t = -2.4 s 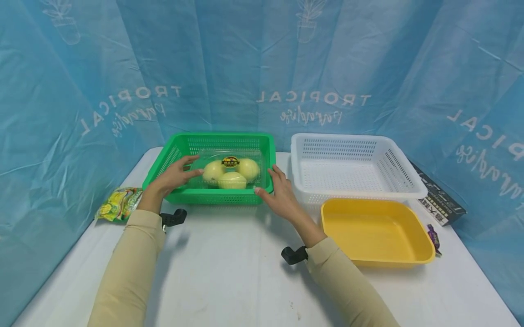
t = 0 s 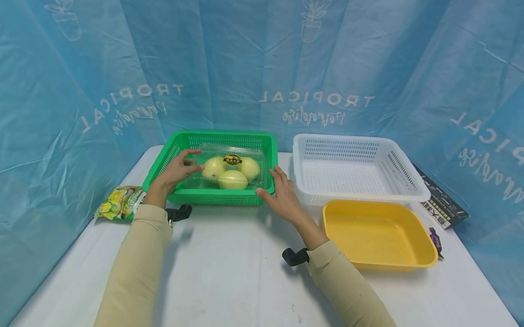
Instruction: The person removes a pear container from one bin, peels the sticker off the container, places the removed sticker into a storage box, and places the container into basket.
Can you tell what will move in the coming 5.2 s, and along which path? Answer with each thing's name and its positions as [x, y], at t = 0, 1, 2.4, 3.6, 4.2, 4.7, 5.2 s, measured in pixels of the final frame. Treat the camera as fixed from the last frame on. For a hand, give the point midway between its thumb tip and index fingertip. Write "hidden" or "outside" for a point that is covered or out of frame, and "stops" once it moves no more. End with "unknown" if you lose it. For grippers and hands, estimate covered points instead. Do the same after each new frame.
clear plastic container of pears: [230, 169] [229, 165] [228, 164] [219, 158] [220, 177] [221, 202] [217, 224]
black and gold sticker: [232, 159] [236, 156] [233, 155] [220, 142] [221, 162] [222, 185] [219, 206]
left hand: [197, 158] [200, 152] [195, 151] [169, 147] [166, 168] [162, 191] [156, 215]

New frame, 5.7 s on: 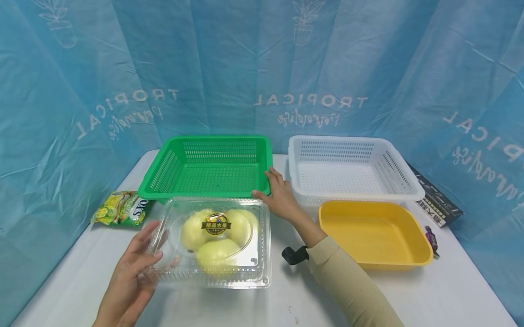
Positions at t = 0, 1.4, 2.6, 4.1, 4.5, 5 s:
clear plastic container of pears: [213, 242] [237, 250] [245, 250] stops
black and gold sticker: [216, 224] [239, 234] [247, 234] stops
left hand: [155, 234] [187, 240] [199, 238] [202, 240] unknown
right hand: [254, 180] [257, 181] [257, 182] [259, 181] [257, 185] [245, 204]

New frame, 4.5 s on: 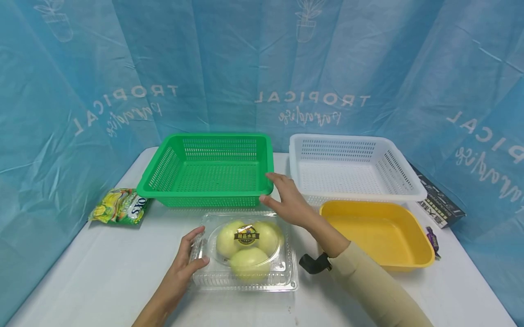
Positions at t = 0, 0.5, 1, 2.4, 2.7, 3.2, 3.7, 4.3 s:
right hand: [257, 185] [245, 204] [238, 221] [234, 237] [234, 237] [236, 234] [238, 235] [241, 239]

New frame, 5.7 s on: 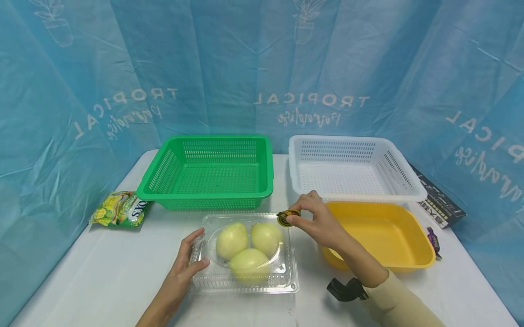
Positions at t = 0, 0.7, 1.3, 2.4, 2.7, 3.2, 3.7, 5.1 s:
black and gold sticker: [287, 218] [319, 220] [342, 221] [352, 235] stops
right hand: [281, 219] [313, 221] [336, 224] [347, 235] [348, 237] [345, 236] [344, 234] [392, 192]

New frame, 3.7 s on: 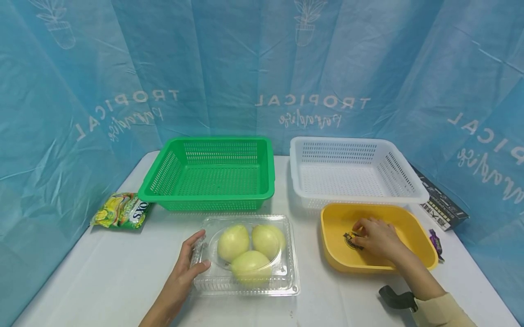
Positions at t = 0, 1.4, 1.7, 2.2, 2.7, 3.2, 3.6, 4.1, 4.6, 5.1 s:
clear plastic container of pears: [247, 254] hidden hidden hidden [247, 255] [248, 255] [248, 255] [245, 252] [246, 226] [263, 191]
right hand: [346, 236] [393, 194] [396, 187] stops

